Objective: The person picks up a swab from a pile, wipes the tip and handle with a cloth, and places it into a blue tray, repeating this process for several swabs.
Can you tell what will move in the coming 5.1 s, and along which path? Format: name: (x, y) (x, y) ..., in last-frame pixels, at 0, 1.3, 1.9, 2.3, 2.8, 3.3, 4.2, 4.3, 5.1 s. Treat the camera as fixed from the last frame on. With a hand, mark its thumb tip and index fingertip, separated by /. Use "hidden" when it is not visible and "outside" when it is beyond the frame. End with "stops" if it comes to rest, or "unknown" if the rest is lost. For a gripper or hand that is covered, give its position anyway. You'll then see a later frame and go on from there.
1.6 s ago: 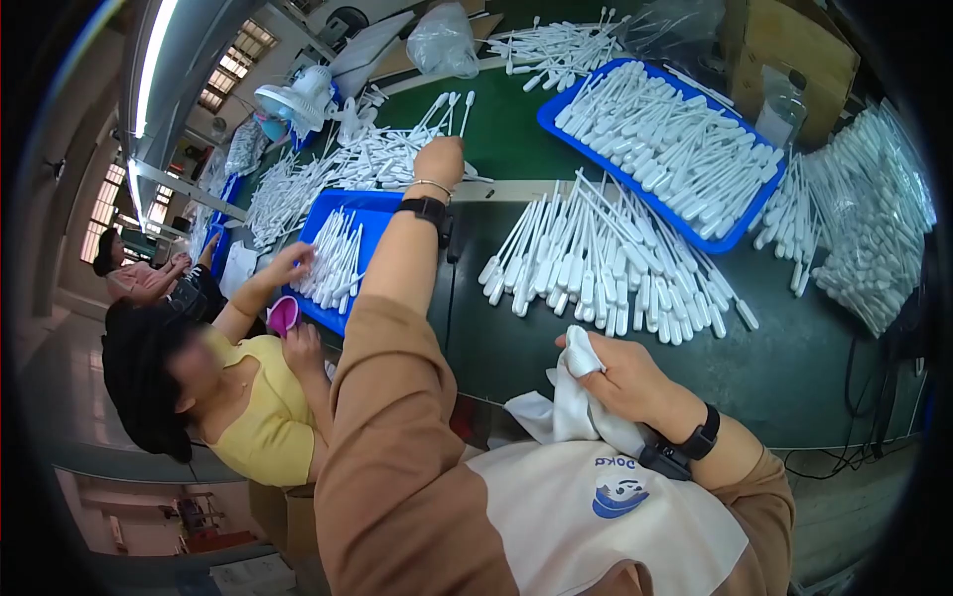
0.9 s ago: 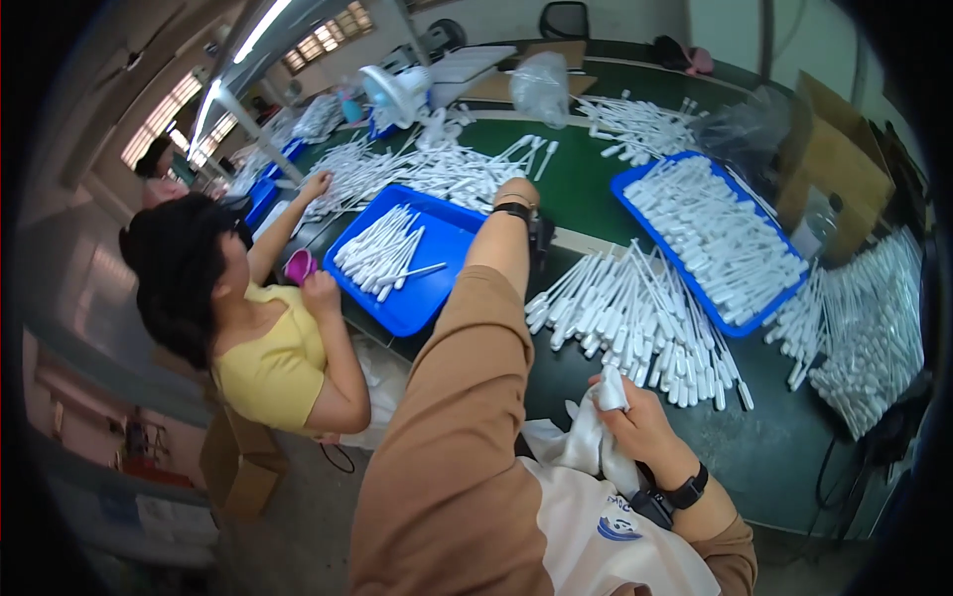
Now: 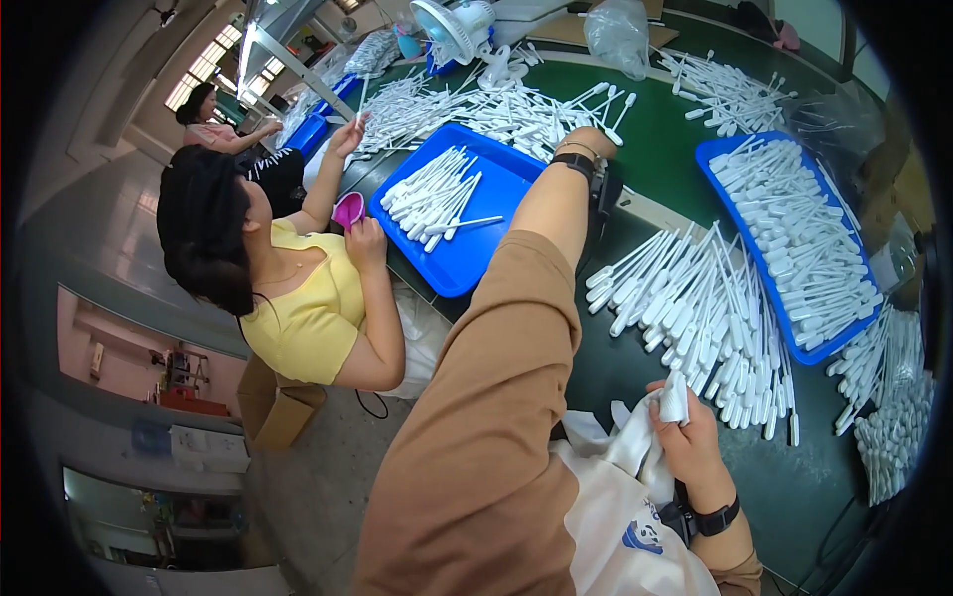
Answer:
white cloth: (633, 435) (633, 437) (649, 433) (640, 415) (618, 405) (637, 392) (631, 416) (631, 414) (646, 429)
white plastic swab: hidden (603, 306) (622, 381) (638, 389) hidden hidden (627, 401) (627, 397) (621, 404)
left hand: (610, 152)/(599, 156) (595, 339)/(599, 336) (605, 413)/(615, 412) (635, 401)/(642, 392) (661, 410)/(659, 400) (659, 408)/(664, 418) (590, 409)/(598, 398) stops
right hand: (656, 413)/(654, 394) (670, 395)/(674, 378) (692, 379)/(679, 370) (679, 385)/(676, 369) (684, 394)/(673, 380) (682, 400)/(683, 378) (712, 392)/(703, 380) (713, 388)/(704, 376) (717, 391)/(694, 387)

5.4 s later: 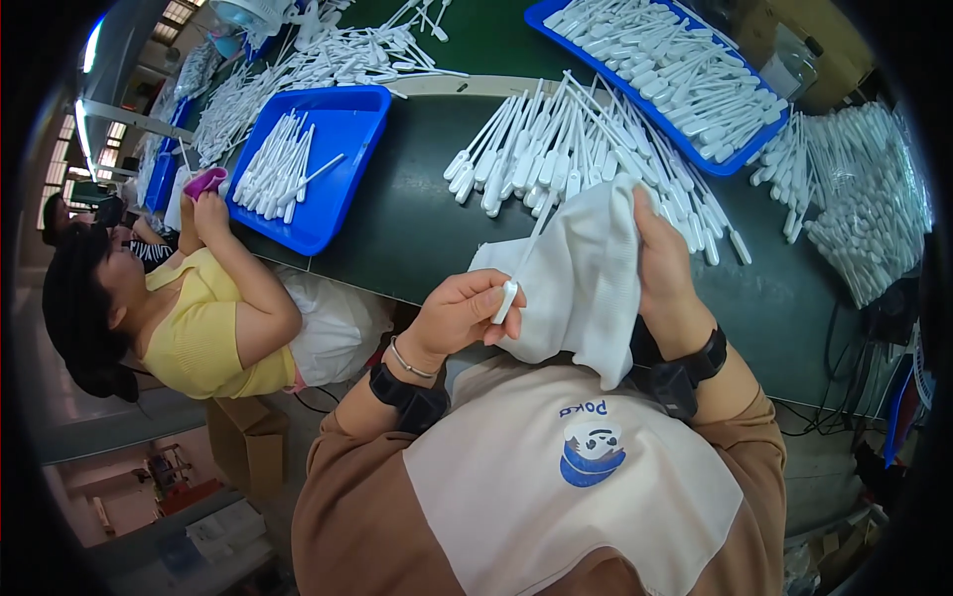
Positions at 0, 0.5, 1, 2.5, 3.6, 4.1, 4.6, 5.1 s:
white cloth: (581, 280) (574, 278) (554, 311) (571, 308) (588, 311) (588, 316) (591, 300) (567, 311)
white plastic swab: (523, 264) (527, 252) (548, 243) (512, 244) (529, 269) (544, 231) (514, 227) (495, 249)
left hand: (497, 290)/(518, 301) (506, 271)/(536, 288) (550, 248)/(553, 252) (541, 258)/(548, 254) (565, 261)/(569, 254) (575, 243)/(587, 243) (517, 226)/(535, 224) (529, 253)/(539, 242)
right hand: (642, 192)/(602, 192) (629, 196)/(586, 198) (588, 257)/(575, 243) (613, 236)/(597, 232) (621, 217)/(593, 217) (629, 228)/(603, 229) (628, 200)/(600, 214) (588, 224)/(560, 236)

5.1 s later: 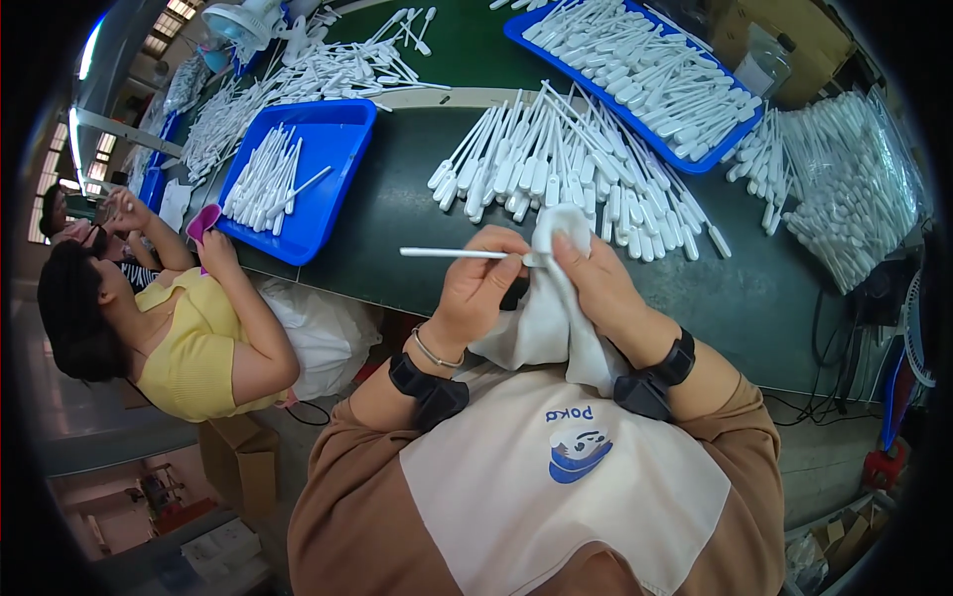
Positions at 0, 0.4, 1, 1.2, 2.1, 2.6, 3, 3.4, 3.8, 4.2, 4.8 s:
white cloth: (551, 313) (561, 307) (552, 318) (557, 319) (585, 303) (563, 304) (539, 339) (536, 323) (564, 314) stops
white plastic swab: (479, 255) (483, 259) (491, 246) (513, 220) (576, 266) (521, 245) (505, 322) (483, 320) (493, 272) (449, 183) (456, 146)
left hand: (512, 258)/(522, 247) (511, 263)/(517, 251) (535, 266)/(539, 241) (544, 256)/(547, 232) (565, 288)/(555, 323) (498, 260)/(476, 262) (506, 326)/(499, 324) (470, 318)/(467, 312) (454, 284)/(457, 278) (439, 223)/(437, 213) (437, 169)/(434, 162)
right hand: (568, 228)/(542, 241) (574, 236)/(548, 246) (575, 237)/(561, 243) (588, 243)/(571, 235) (633, 210)/(614, 214) (610, 216)/(602, 217) (549, 340)/(550, 327) (534, 351)/(534, 335) (563, 273)/(561, 274) (561, 252)/(558, 277) (549, 287)/(552, 285)

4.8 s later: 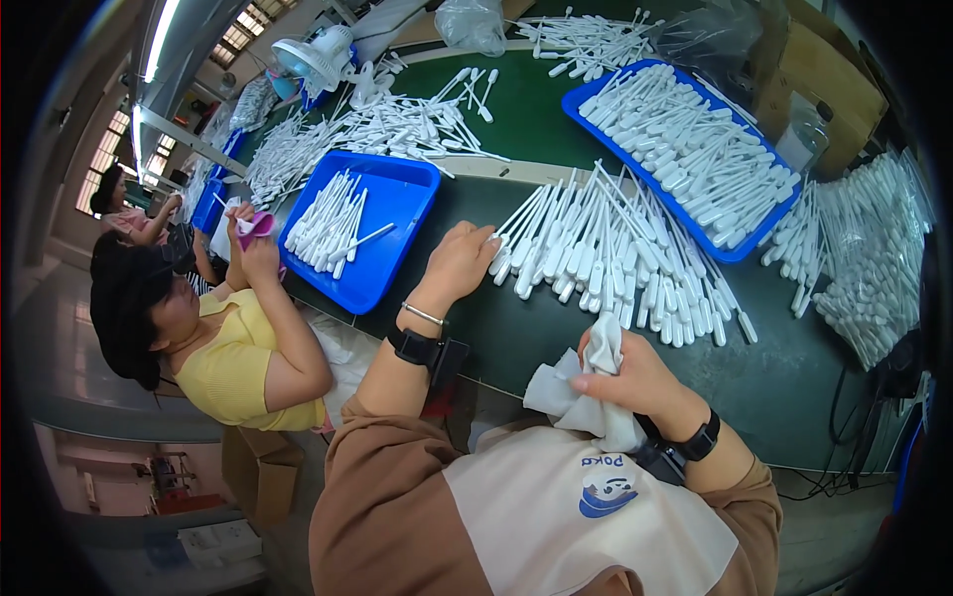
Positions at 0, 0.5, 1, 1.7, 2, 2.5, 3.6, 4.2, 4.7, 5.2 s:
white cloth: (587, 390) (582, 381) (592, 381) (578, 382) (581, 380) (599, 364) (605, 353) (590, 352) (605, 344) (603, 340)
white plastic swab: hidden hidden (475, 128) (512, 300) (509, 288) (568, 330) (579, 377) (580, 336) (581, 303) hidden
left hand: (493, 240)/(491, 232) (452, 145)/(451, 144) (453, 149)/(462, 134) (521, 328)/(528, 332) (514, 322)/(520, 327) (561, 355)/(566, 357) (558, 371)/(568, 399) (570, 343)/(594, 353) (559, 320)/(583, 323) (587, 356)/(596, 350)
right hand: (582, 367)/(585, 365) (605, 348)/(605, 339) (618, 332)/(620, 331) (606, 323)/(597, 324) (599, 324)/(591, 330) (626, 308)/(610, 311) (630, 318)/(607, 314) (605, 352)/(577, 340) (627, 312)/(602, 302) (626, 313)/(610, 302)

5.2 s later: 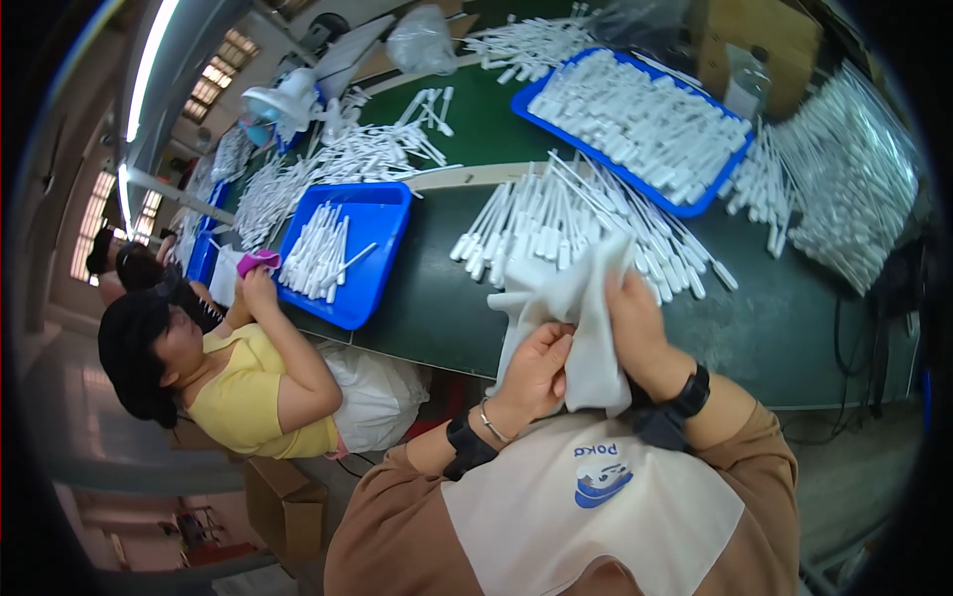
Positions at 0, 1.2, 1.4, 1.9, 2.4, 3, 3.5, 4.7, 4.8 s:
white cloth: (578, 313) (565, 372) (561, 368) (570, 356) (551, 379) (553, 372) (558, 364) (576, 350) (574, 352)
white plastic swab: hidden (508, 304) (491, 315) (531, 307) (477, 223) hidden hidden hidden hidden
left hand: (567, 332)/(576, 326) (520, 302)/(528, 310) (478, 303)/(487, 307) (547, 303)/(547, 298) (482, 213)/(484, 235) (430, 168)/(430, 178) (410, 173)/(409, 171) (538, 339)/(543, 344) (536, 338)/(541, 343)
right hand: (594, 283)/(579, 276) (561, 349)/(553, 335) (559, 329)/(553, 322) (565, 311)/(563, 303) (552, 379)/(543, 348) (556, 370)/(548, 341) (558, 363)/(552, 337) (555, 316)/(553, 301) (555, 317)/(554, 300)

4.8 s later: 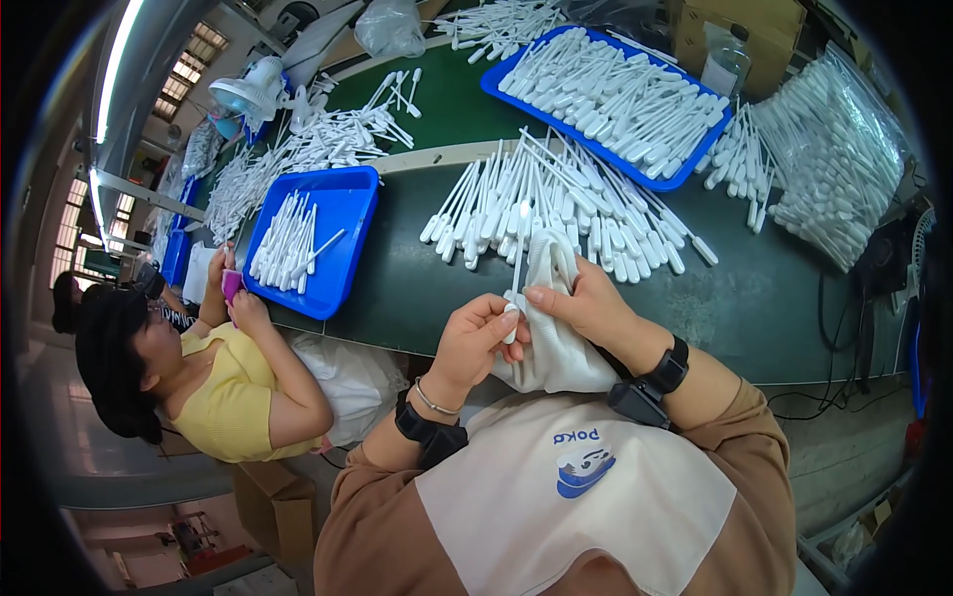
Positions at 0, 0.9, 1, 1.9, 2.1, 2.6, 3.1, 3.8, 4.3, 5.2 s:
white cloth: (551, 328) (560, 298) (567, 293) (570, 301) (562, 294) (524, 342) (538, 344) (535, 346) (543, 360) (547, 392)
white plastic swab: (517, 280) (555, 316) (557, 315) (556, 297) (556, 319) (488, 284) (451, 297) (452, 292) (501, 333) (510, 282)
left hand: (511, 314)/(517, 319) (548, 321)/(553, 313) (549, 329)/(556, 324) (541, 322)/(541, 314) (536, 323)/(549, 331) (488, 298)/(498, 300) (397, 287)/(423, 291) (423, 279)/(439, 284) (519, 306)/(514, 299) (525, 253)/(504, 232)
right hand: (530, 291)/(528, 274) (573, 247)/(555, 266) (590, 233)/(564, 252) (608, 229)/(575, 237) (598, 233)/(565, 237) (519, 321)/(512, 305) (530, 299)/(517, 295) (525, 311)/(517, 305) (520, 307)/(510, 336) (527, 406)/(533, 396)

